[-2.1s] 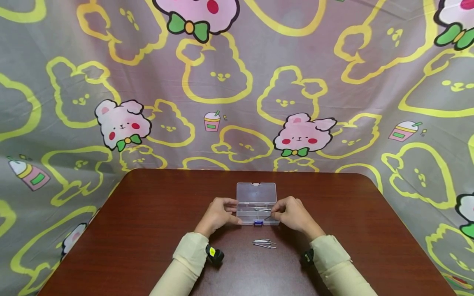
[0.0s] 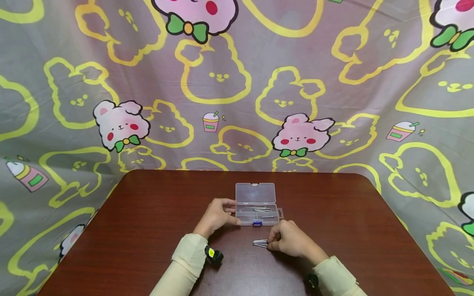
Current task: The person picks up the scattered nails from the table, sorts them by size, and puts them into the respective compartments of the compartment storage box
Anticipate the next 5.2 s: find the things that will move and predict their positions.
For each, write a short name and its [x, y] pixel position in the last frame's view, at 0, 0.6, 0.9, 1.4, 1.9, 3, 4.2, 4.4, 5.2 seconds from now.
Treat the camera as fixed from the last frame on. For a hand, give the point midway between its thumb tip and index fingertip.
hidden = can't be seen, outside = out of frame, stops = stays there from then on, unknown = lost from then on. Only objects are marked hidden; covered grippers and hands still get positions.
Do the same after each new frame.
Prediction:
long silver nail: [261, 245] [261, 245] [263, 240] [265, 235] [266, 229] [268, 217] stops
right hand: [269, 248] [271, 246] [272, 240] [274, 235] [274, 229] [275, 219] stops

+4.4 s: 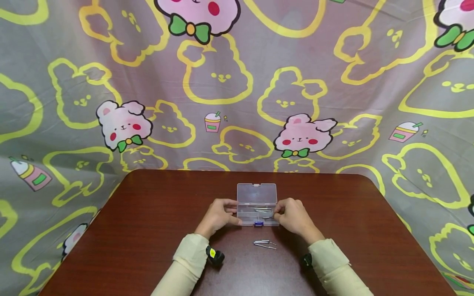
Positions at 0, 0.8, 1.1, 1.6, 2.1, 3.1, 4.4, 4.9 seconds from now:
long silver nail: [261, 241] [261, 241] [261, 241] [261, 241] [261, 241] [263, 238] [268, 217] [270, 217]
right hand: [276, 217] [275, 220] [274, 226] [270, 238] [266, 243] [272, 242] [277, 218] [276, 217]

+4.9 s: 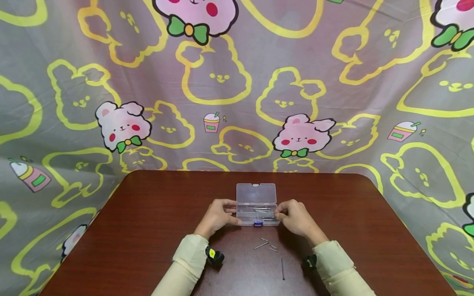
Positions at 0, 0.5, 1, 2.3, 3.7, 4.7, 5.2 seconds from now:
long silver nail: [283, 269] [283, 269] [283, 269] [283, 269] [279, 266] [275, 234] [274, 223]
right hand: [276, 216] [274, 216] [274, 217] [280, 250] [286, 267] [281, 236] [281, 227]

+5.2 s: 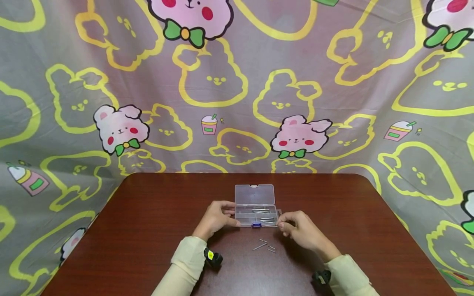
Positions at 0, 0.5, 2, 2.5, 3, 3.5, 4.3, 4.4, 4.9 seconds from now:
right hand: [279, 227] [275, 220] [273, 217] [272, 218] [271, 218] [272, 219] [270, 233] [269, 234] [265, 244]

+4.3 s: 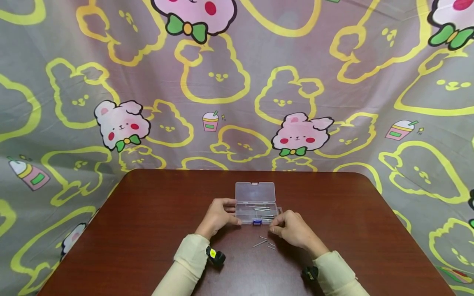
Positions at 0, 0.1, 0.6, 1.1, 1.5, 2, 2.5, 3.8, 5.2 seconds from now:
long silver nail: [260, 243] [260, 243] [259, 244] [259, 244] [258, 243] [260, 236] [263, 226] [267, 212] [265, 216]
right hand: [270, 230] [270, 231] [265, 241] [266, 244] [267, 244] [269, 235] [274, 227] [274, 214] [271, 216]

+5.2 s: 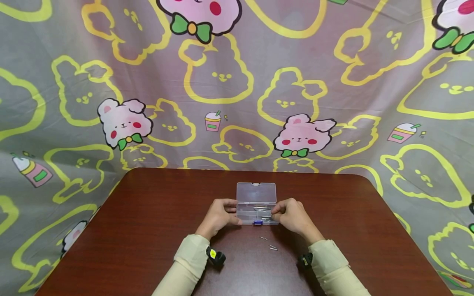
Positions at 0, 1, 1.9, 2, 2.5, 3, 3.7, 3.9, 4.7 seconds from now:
short silver nail: [273, 248] [273, 248] [273, 248] [273, 248] [272, 247] [271, 238] [267, 225] [264, 222] [258, 217]
right hand: [272, 217] [274, 236] [277, 252] [277, 252] [280, 251] [278, 239] [271, 226] [270, 224] [265, 220]

